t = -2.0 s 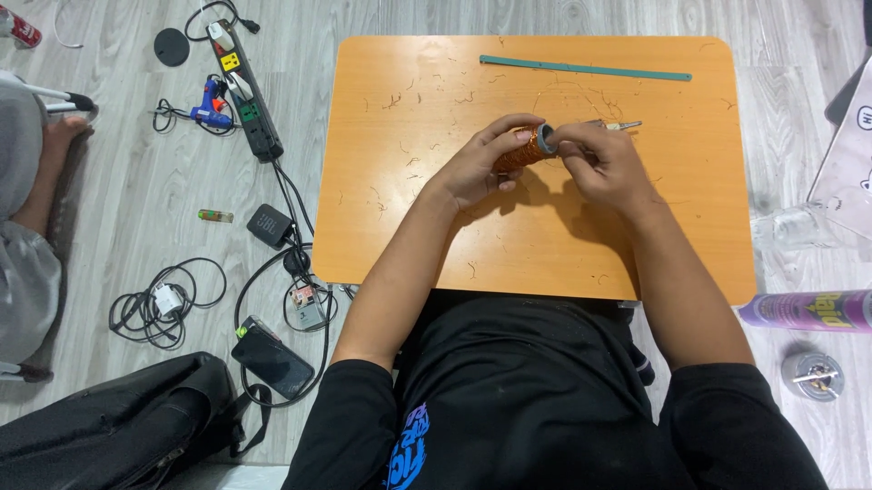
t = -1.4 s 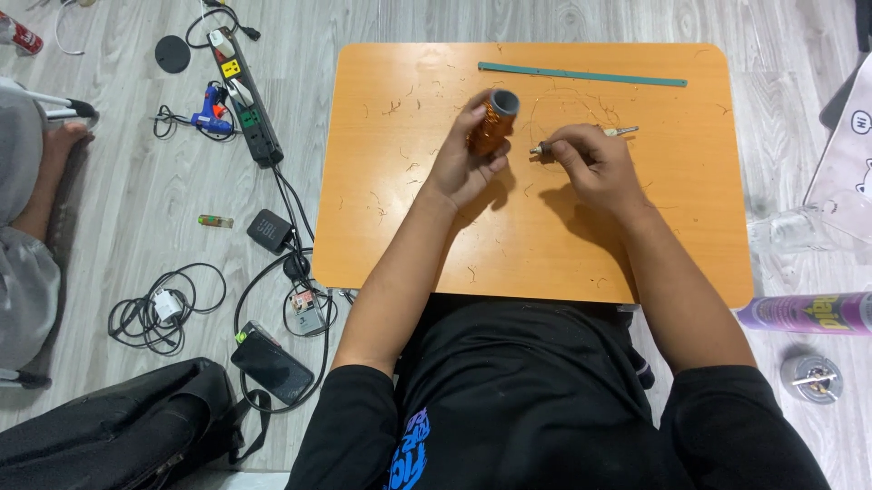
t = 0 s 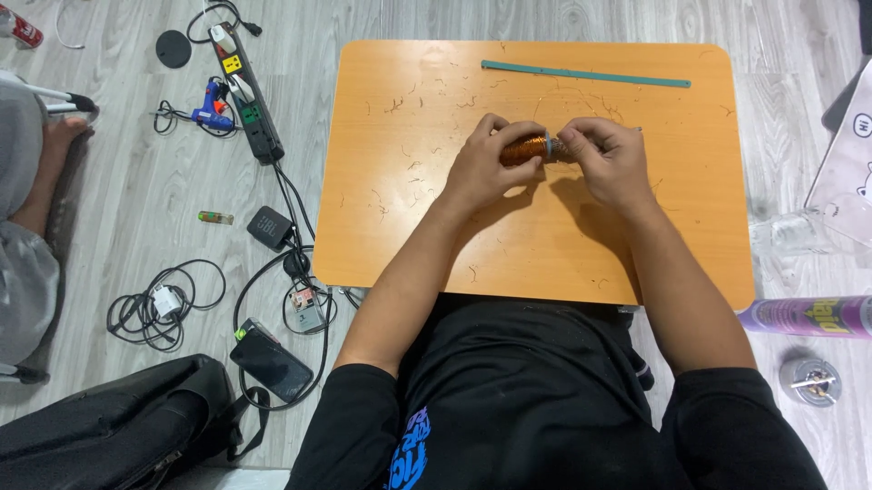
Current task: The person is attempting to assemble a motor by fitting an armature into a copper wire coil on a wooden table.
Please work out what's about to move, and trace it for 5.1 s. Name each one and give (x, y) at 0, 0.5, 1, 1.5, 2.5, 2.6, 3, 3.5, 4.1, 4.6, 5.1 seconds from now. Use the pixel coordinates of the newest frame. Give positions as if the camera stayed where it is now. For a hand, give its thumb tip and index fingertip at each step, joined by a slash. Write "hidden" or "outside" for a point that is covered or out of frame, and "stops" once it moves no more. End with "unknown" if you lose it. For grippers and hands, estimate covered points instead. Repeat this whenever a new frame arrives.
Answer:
copper wire coil on a gray tube: (525, 150) (514, 133) (526, 146) (490, 117) (531, 177) (530, 171) (519, 150) (527, 142) (526, 147) (530, 147) (524, 154)
left hand: (540, 165)/(543, 128) (540, 147)/(533, 108) (535, 136)/(536, 113) (473, 96)/(492, 89) (538, 130)/(553, 159) (528, 118)/(551, 151) (509, 104)/(539, 124) (533, 128)/(537, 112) (539, 140)/(545, 123) (532, 129)/(544, 130) (525, 128)/(536, 132)
right hand: (559, 129)/(558, 133) (546, 129)/(541, 126) (583, 113)/(567, 110) (592, 110)/(579, 120) (553, 134)/(549, 143) (553, 134)/(551, 146) (549, 139)/(538, 136) (555, 130)/(553, 139) (544, 137)/(544, 147) (559, 131)/(553, 141) (548, 140)/(551, 145)

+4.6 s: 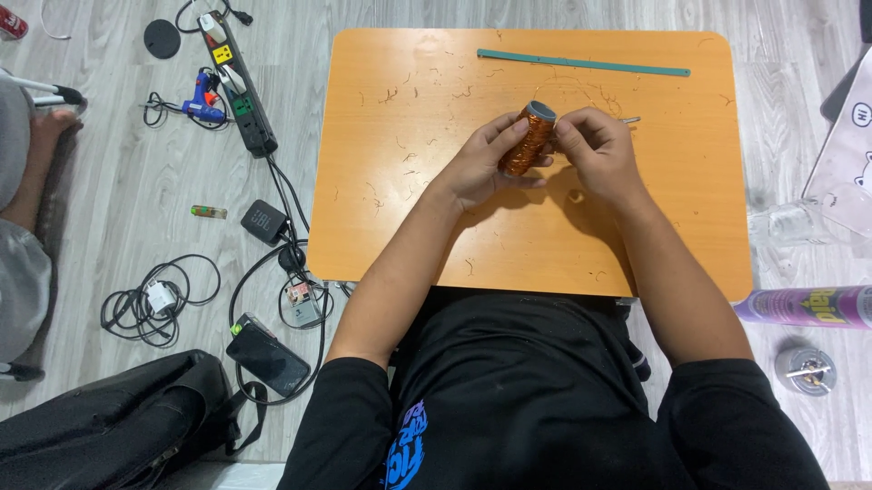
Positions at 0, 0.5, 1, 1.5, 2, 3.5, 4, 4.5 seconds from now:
copper wire coil on a gray tube: (527, 139) (521, 147) (522, 160) (528, 167) (513, 131) (523, 159) (513, 137) (510, 128)
left hand: (529, 120)/(541, 121) (522, 120)/(533, 124) (524, 133)/(540, 143) (556, 181)/(561, 156) (541, 134)/(531, 99) (551, 169)/(549, 152) (540, 142)/(535, 110) (534, 115)/(526, 93)
right hand: (556, 122)/(551, 133) (546, 132)/(548, 137) (549, 132)/(551, 139) (546, 144)/(546, 144) (552, 126)/(539, 128) (545, 141)/(541, 143) (546, 133)/(542, 136) (546, 130)/(538, 140)

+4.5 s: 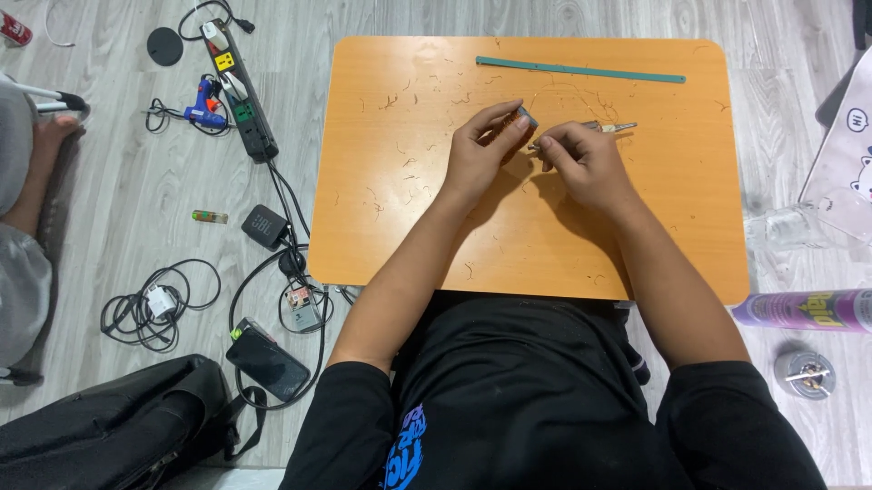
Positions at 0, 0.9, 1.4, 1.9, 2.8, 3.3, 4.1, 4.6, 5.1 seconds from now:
left hand: (532, 121)/(524, 99) (504, 109)/(501, 99) (503, 110)/(501, 99) (511, 113)/(508, 102) (526, 122)/(526, 111) (522, 125)/(522, 111) (513, 119)/(514, 107) (511, 117)/(511, 104) (500, 107)/(499, 98)
right hand: (543, 135)/(536, 145) (551, 132)/(547, 128) (545, 136)/(544, 128) (536, 144)/(536, 139) (538, 140)/(533, 145) (547, 136)/(543, 141) (547, 133)/(546, 133) (549, 131)/(546, 129) (545, 136)/(545, 122)

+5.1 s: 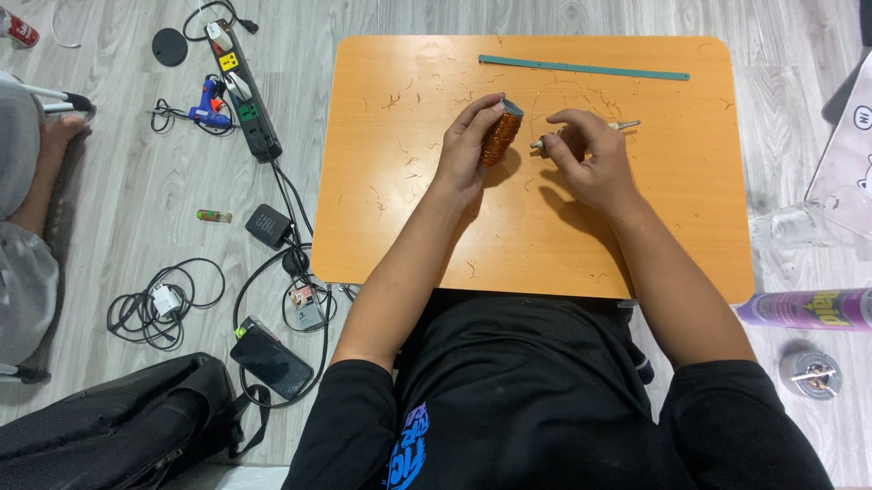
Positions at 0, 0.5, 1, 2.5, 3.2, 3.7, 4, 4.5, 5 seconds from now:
copper wire coil on a gray tube: (499, 133) (501, 134) (502, 135) (502, 136) (502, 137) (504, 139) (509, 143) (514, 146) (520, 151)
left hand: (503, 105)/(501, 96) (506, 105)/(505, 97) (507, 107)/(504, 97) (507, 107)/(502, 98) (508, 108)/(504, 99) (510, 109)/(506, 100) (519, 118)/(516, 105) (538, 128)/(536, 115) (547, 138)/(543, 121)
right hand: (548, 133)/(547, 119) (540, 136)/(541, 129) (539, 137)/(541, 116) (543, 149)/(538, 143) (560, 129)/(545, 128) (555, 130)/(548, 120) (542, 138)/(540, 124) (538, 141)/(543, 122) (569, 119)/(552, 116)

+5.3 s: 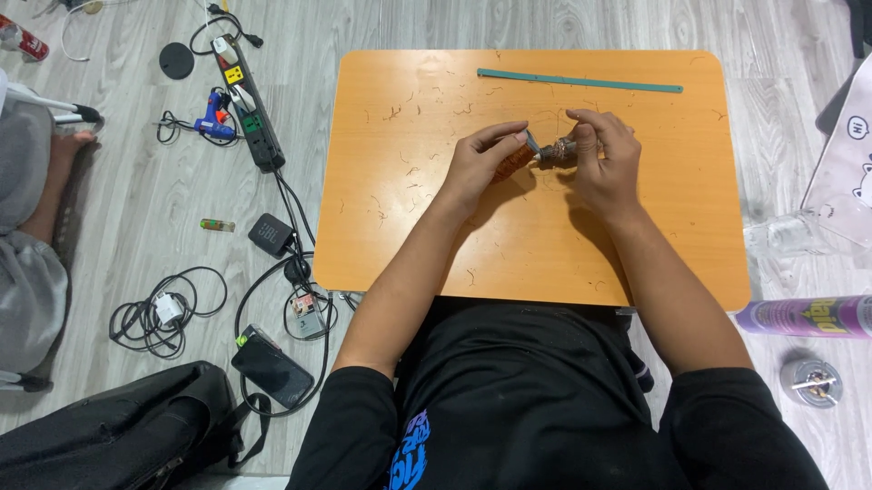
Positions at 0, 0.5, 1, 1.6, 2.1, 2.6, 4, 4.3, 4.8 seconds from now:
right hand: (583, 124)/(567, 113) (543, 152)/(568, 101) (535, 157)/(554, 139) (542, 146)/(544, 150) (566, 125)/(567, 131) (572, 120)/(572, 123) (573, 119)/(576, 124) (603, 106)/(602, 105) (542, 154)/(538, 144)

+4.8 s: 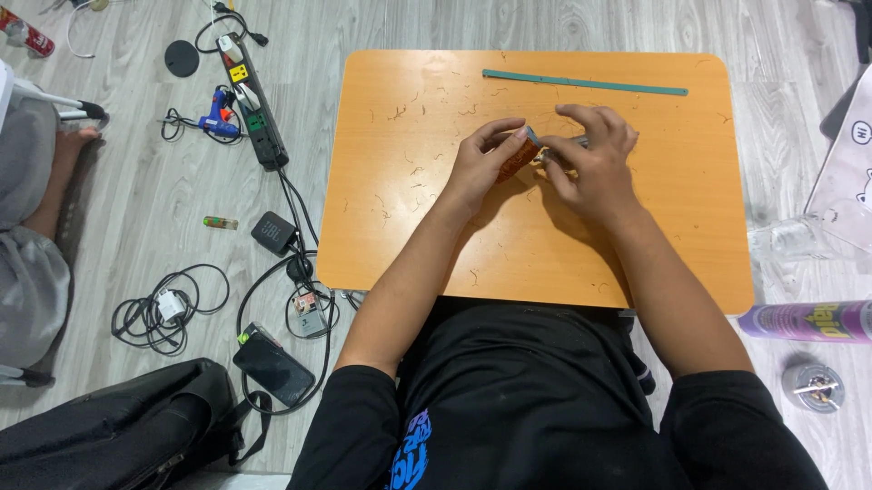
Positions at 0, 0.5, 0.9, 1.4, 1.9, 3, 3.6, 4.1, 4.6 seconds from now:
copper wire coil on a gray tube: (516, 155) (519, 156) (517, 155) (517, 151) (517, 155) (521, 154) (524, 153) (524, 150) (497, 131)
left hand: (538, 132)/(534, 120) (538, 137)/(535, 126) (535, 130)/(535, 124) (520, 121)/(525, 120) (515, 118)/(525, 124) (536, 151)/(529, 132) (537, 150)/(534, 129) (549, 162)/(532, 126) (522, 128)/(501, 112)
right hand: (546, 155)/(542, 144) (551, 143)/(552, 144) (574, 127)/(577, 134) (606, 117)/(602, 124) (661, 105)/(651, 106) (663, 100)/(654, 95) (540, 171)/(552, 123) (577, 132)/(572, 131) (551, 144)/(546, 143)

